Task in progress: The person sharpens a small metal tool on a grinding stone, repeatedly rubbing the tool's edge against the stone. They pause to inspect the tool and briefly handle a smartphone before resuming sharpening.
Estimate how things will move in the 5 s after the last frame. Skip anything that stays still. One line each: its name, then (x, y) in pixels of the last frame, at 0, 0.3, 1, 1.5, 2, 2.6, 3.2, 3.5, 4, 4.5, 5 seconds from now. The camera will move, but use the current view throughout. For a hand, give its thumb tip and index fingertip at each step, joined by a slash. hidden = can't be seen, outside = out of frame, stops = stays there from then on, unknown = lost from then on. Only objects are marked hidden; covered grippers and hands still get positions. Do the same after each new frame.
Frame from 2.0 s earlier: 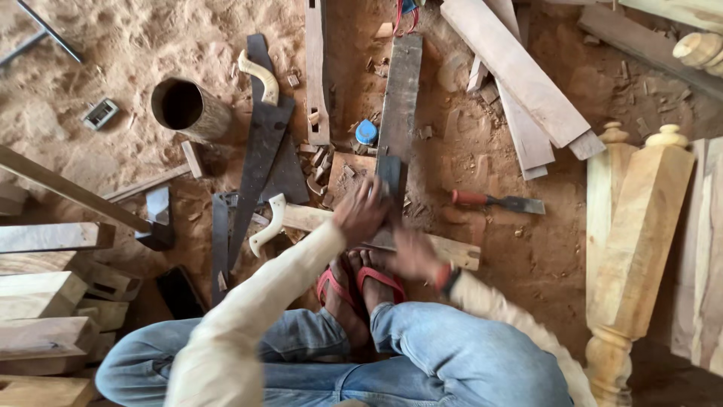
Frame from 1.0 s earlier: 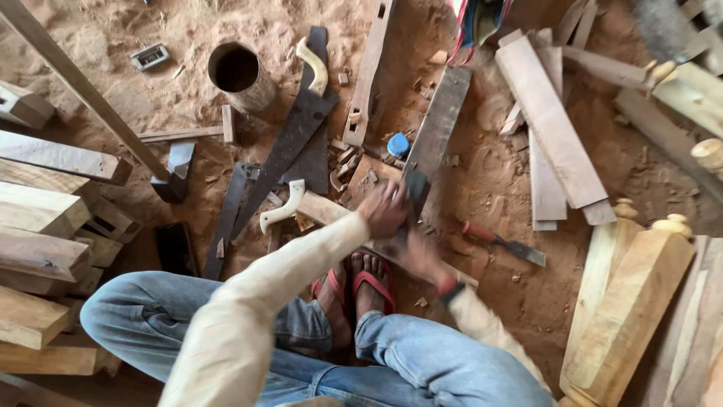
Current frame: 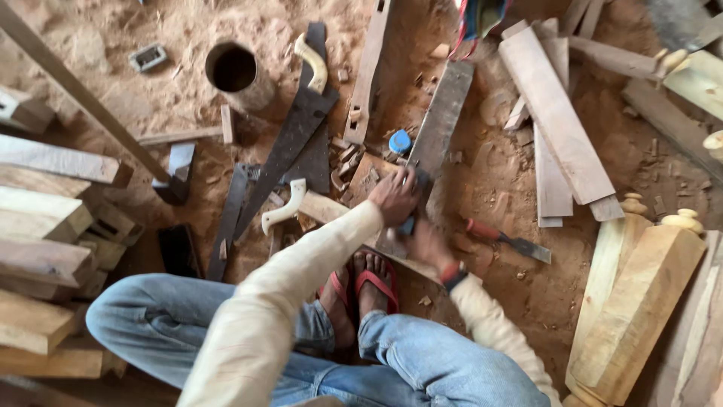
small metal blade-sharpening jig: (416, 203) (415, 203) (421, 189) (424, 188) (418, 191) (415, 200) (401, 222) (422, 172) stops
left hand: (409, 205)/(412, 187) (411, 201)/(414, 184) (411, 191)/(418, 171) (417, 186)/(420, 168) (410, 188)/(415, 169) (412, 194)/(415, 174) (396, 216)/(406, 198) (412, 169)/(418, 152) (414, 173)/(418, 157) stops
right hand: (391, 235)/(410, 199) (390, 235)/(414, 197) (393, 224)/(418, 182) (395, 218)/(420, 179) (388, 220)/(417, 179) (387, 227)/(412, 187) (379, 252)/(403, 214) (398, 195)/(423, 160) (390, 197)/(423, 159) (395, 200)/(423, 164) (391, 201)/(421, 166)

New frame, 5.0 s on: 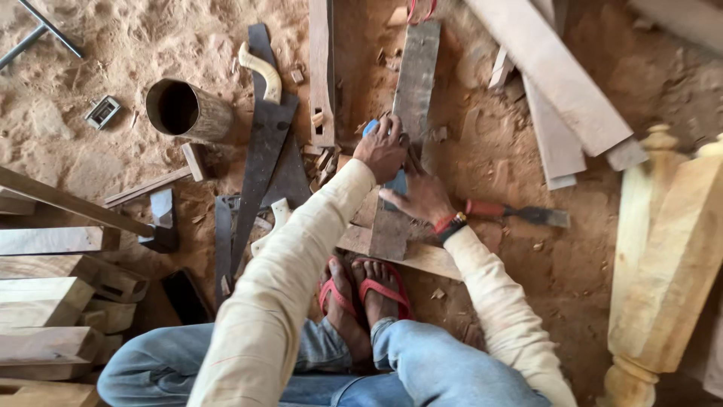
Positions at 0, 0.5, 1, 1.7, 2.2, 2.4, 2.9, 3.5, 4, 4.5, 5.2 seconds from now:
small metal blade-sharpening jig: (408, 155) (410, 155) (407, 161) (404, 191) (406, 185) (401, 207) (402, 209) (406, 177) (406, 176) (407, 179) (405, 158)
left hand: (398, 156)/(401, 135) (400, 155)/(403, 136) (399, 155)/(402, 136) (397, 182)/(403, 160) (398, 177)/(402, 155) (393, 196)/(399, 177) (396, 202)/(400, 179) (399, 172)/(402, 152) (400, 168)/(402, 148) (402, 171)/(403, 150) (396, 159)/(407, 133)
right hand: (377, 191)/(402, 143) (380, 196)/(404, 170) (376, 198)/(401, 152) (375, 229)/(391, 197) (381, 221)/(407, 176) (372, 240)/(390, 195) (377, 244)/(400, 200) (380, 217)/(393, 202) (378, 212)/(398, 170) (381, 216)/(397, 192) (381, 190)/(401, 148)

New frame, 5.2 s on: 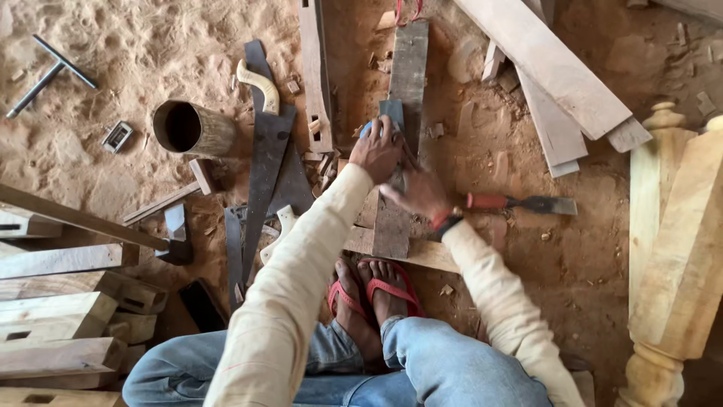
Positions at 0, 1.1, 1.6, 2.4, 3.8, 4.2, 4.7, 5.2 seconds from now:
small metal blade-sharpening jig: (402, 154) (401, 214) (403, 236) (427, 250) (431, 256) (427, 257) (424, 264) (430, 274)
left hand: (393, 155)/(402, 129) (349, 209)/(395, 202) (368, 221)/(417, 219) (392, 235)/(439, 239) (399, 247)/(441, 245) (389, 240)/(435, 244) (398, 246)/(434, 252) (409, 255)/(438, 264)
right hand: (381, 187)/(398, 145) (407, 221)/(413, 184) (432, 260)/(429, 218) (440, 259)/(439, 239) (440, 267)/(449, 246) (450, 260)/(451, 249) (433, 264)/(429, 240) (430, 269)/(428, 257)

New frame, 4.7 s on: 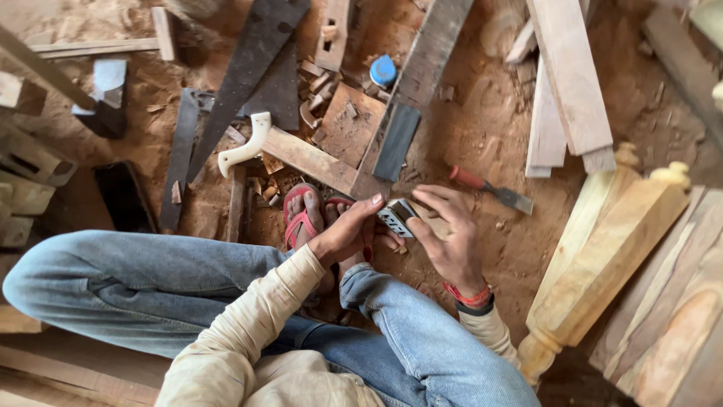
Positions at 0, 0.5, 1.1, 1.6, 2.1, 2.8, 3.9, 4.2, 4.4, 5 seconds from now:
small metal blade-sharpening jig: (400, 218) (401, 229) (404, 229) (400, 226) (398, 227) (398, 228) (404, 199) (404, 198) (401, 198) (401, 189)
left hand: (377, 194)/(406, 211) (383, 206)/(405, 224) (384, 204)/(411, 226) (377, 200)/(410, 221) (373, 198)/(412, 223) (375, 197)/(415, 225) (330, 179)/(351, 180) (290, 150)/(308, 141) (231, 55)/(259, 40) outside
right hand: (415, 219)/(417, 194) (406, 224)/(408, 212) (413, 220)/(417, 208) (406, 225)/(410, 212) (406, 227)/(410, 209) (413, 228)/(410, 211) (426, 207)/(427, 200) (425, 206)/(427, 198) (417, 205)/(420, 197) (416, 196)/(419, 189)

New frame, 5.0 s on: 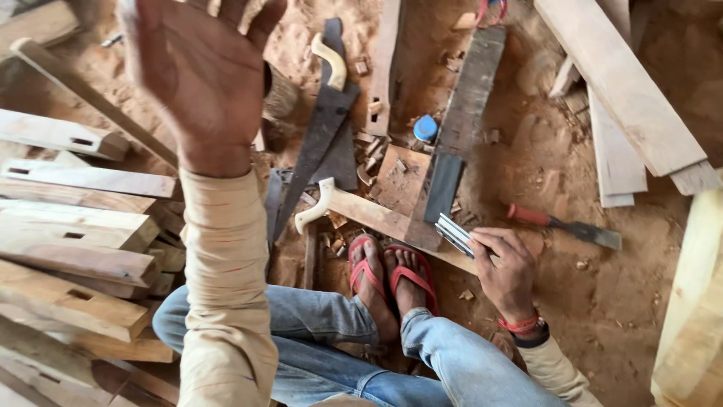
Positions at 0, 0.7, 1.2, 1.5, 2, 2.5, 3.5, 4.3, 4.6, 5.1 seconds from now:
small metal blade-sharpening jig: (456, 235) (456, 236) (454, 240) (452, 240) (459, 240) (460, 242) (446, 243) (438, 241) (436, 205) (438, 215)
smartphone with lit screen: hidden (165, 39) (200, 164) (255, 184) (267, 168) (277, 170) stops
left hand: (138, 20)/outside (82, 36)/outside (152, 194)/(215, 158) (222, 188)/(256, 168) (236, 155)/(265, 147) (242, 162)/(268, 157) (423, 229)/(448, 223) (426, 253)/(435, 233) (438, 230)/(433, 193) (444, 230)/(443, 207)
right hand: (472, 240)/(475, 233) (473, 240)/(475, 231) (471, 241)/(474, 233) (468, 243)/(471, 233) (476, 242)/(479, 234) (476, 245)/(479, 235) (470, 250)/(472, 241) (475, 249)/(476, 241) (467, 240)/(471, 223) (428, 266)/(446, 218)

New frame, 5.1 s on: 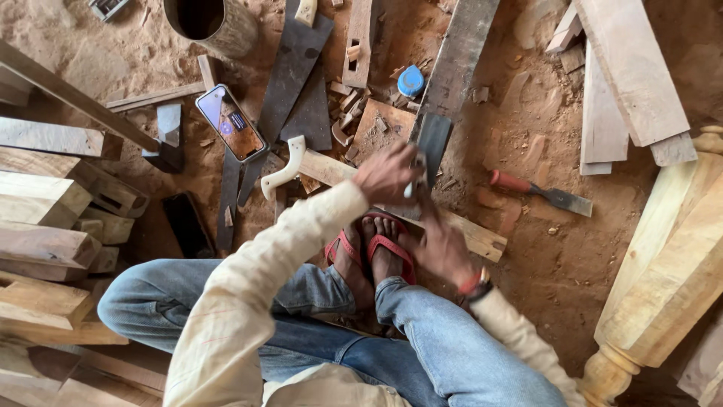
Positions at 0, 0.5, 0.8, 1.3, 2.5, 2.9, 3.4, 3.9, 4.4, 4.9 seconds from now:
small metal blade-sharpening jig: (416, 179) (426, 174) (438, 126) (444, 128) (419, 180) (436, 138) (436, 135) (443, 130) stops
left hand: (421, 194)/(421, 169) (422, 188)/(427, 168) (440, 141)/(437, 113) (444, 137)/(447, 113) (421, 185)/(420, 166) (433, 142)/(428, 125) (430, 142)/(431, 128) (436, 146)/(438, 118) (440, 138)/(439, 120) (440, 141)/(435, 127)
right hand: (404, 233)/(424, 183) (404, 233)/(431, 174) (411, 174)/(441, 117) (422, 169)/(442, 120) (394, 229)/(427, 177) (409, 174)/(442, 121) (410, 176)/(442, 126) (414, 175)/(445, 122) (413, 175)/(444, 118) (415, 175)/(450, 125)

